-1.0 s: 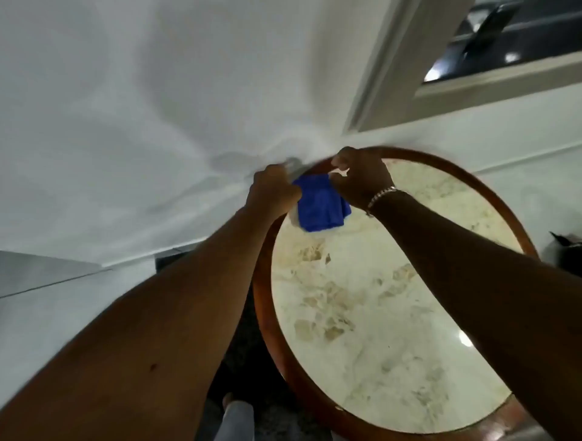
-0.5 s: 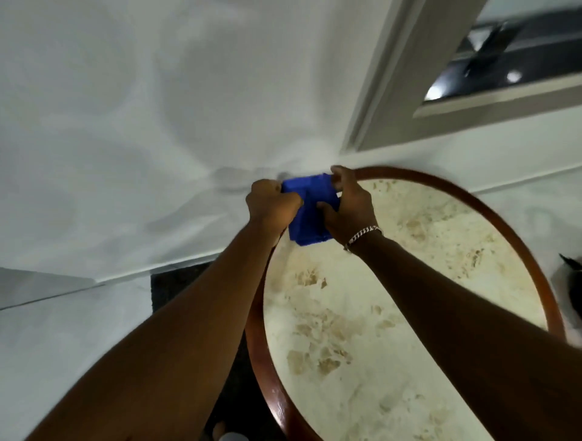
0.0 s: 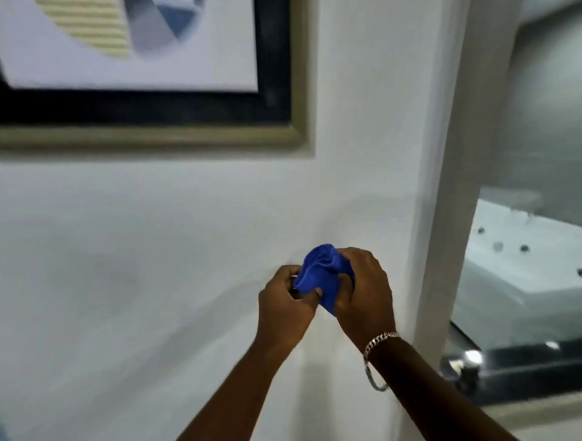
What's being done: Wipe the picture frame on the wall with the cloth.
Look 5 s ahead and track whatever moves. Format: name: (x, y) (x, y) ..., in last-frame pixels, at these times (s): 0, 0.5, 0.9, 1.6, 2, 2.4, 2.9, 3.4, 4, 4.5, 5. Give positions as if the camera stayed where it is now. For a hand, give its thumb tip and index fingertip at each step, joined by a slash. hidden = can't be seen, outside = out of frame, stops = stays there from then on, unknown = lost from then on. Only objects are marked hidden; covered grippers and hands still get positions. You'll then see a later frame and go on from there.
blue cloth: (323, 275) outside outside outside outside outside outside (265, 81) (212, 117) (220, 118) (145, 132)
left hand: (321, 290)/(313, 274) (200, 9)/outside outside (204, 6)/outside (205, 11)/outside (203, 9)/outside (203, 8)/outside (203, 9)/outside (189, 18)/outside (180, 16)/outside (184, 22)/outside
right hand: (340, 273)/(333, 256) outside outside outside outside outside outside (259, 116)/(265, 73) (196, 121)/(235, 109) (218, 131)/(241, 122) (146, 148)/(170, 133)

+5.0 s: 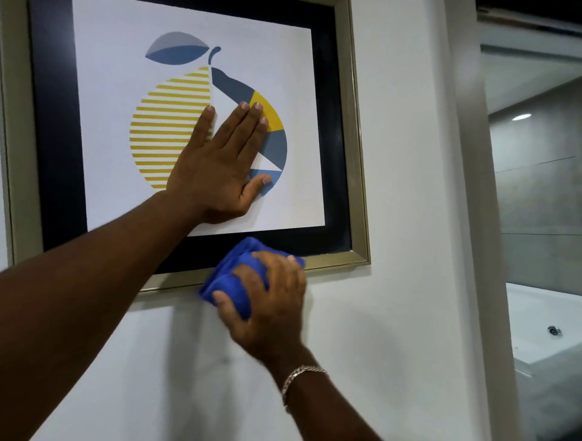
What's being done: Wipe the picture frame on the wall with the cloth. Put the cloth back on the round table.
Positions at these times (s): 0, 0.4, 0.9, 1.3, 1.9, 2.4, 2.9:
blue cloth: (244, 275) (318, 261) (323, 213) (313, 98) (349, 198) outside outside
left hand: (266, 173)/(258, 116) (266, 171)/(257, 113) (266, 172)/(256, 115) (265, 172)/(255, 119) (349, 187)/(355, 187) outside outside
right hand: (225, 285)/(244, 266) (307, 267)/(319, 252) (324, 190)/(329, 180) (318, 75)/(326, 73) (353, 175)/(345, 166) outside outside

